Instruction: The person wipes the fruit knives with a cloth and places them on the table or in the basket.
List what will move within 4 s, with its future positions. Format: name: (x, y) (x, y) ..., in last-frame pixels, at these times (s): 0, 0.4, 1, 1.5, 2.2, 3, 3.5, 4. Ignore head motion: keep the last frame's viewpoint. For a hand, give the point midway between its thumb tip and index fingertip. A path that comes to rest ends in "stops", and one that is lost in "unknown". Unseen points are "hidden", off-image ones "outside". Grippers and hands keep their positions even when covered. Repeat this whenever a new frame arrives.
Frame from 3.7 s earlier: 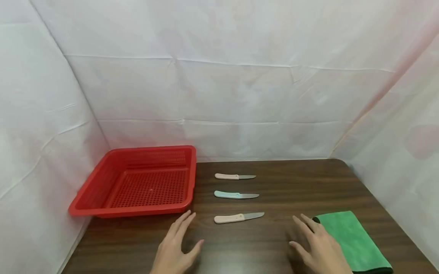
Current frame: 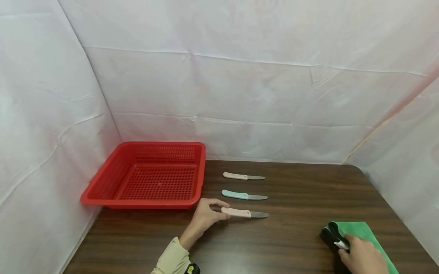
pink-handled fruit knife: (246, 214) (248, 213) (252, 212) (255, 214) (259, 222) (258, 225) (254, 224) (247, 222)
green cloth with black trim: (359, 245) (352, 238) (347, 232) (335, 225) (307, 218) (287, 227) (291, 228) (299, 226)
left hand: (228, 215) (229, 213) (231, 212) (230, 215) (231, 220) (230, 224) (223, 225) (214, 224)
right hand: (345, 249) (347, 239) (352, 232) (347, 224) (318, 219) (293, 238) (301, 241) (309, 234)

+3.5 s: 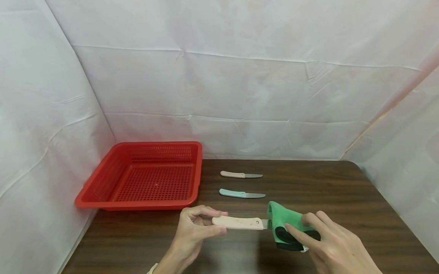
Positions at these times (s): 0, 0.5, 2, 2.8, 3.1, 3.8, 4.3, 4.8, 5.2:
pink-handled fruit knife: (254, 224) (246, 222) (249, 221) (244, 221) (244, 221) (248, 223) (250, 224) (244, 223) (242, 224)
green cloth with black trim: (291, 227) (299, 225) (279, 221) (291, 223) (294, 221) (283, 218) (278, 224) (289, 225) (295, 219)
left hand: (222, 225) (213, 224) (217, 225) (210, 224) (210, 225) (215, 225) (215, 227) (209, 226) (210, 227)
right hand: (301, 239) (309, 232) (287, 230) (301, 229) (305, 227) (294, 225) (290, 233) (301, 234) (307, 226)

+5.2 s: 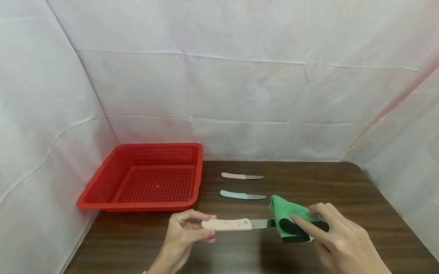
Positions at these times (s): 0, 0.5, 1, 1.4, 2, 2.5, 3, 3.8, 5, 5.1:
green cloth with black trim: (295, 219) (284, 218) (277, 226) (283, 227) (296, 227) (299, 228) (302, 224) (279, 219) (278, 228) (281, 228)
right hand: (307, 226) (297, 226) (287, 233) (296, 237) (308, 235) (311, 235) (316, 231) (289, 224) (290, 235) (292, 235)

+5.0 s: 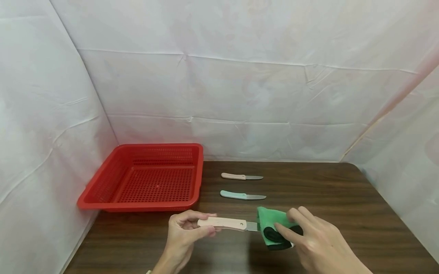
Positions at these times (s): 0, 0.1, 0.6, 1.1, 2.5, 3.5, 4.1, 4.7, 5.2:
pink-handled fruit knife: (239, 225) (238, 224) (238, 222) (244, 222) (235, 217) (243, 219) (238, 218) (241, 218) (245, 219)
green cloth with black trim: (279, 228) (281, 227) (290, 221) (275, 222) (289, 218) (271, 223) (286, 223) (288, 215) (272, 222)
right hand: (290, 234) (293, 234) (302, 227) (286, 226) (301, 223) (284, 228) (299, 229) (302, 219) (282, 225)

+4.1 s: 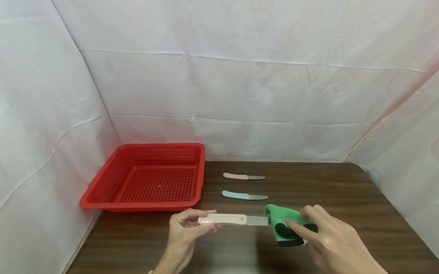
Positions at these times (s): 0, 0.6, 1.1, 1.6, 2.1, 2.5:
green cloth with black trim: (288, 225) (291, 217) (274, 223) (277, 226) (296, 225) hidden
right hand: (302, 231) (305, 221) (285, 227) (290, 232) (306, 232) unknown

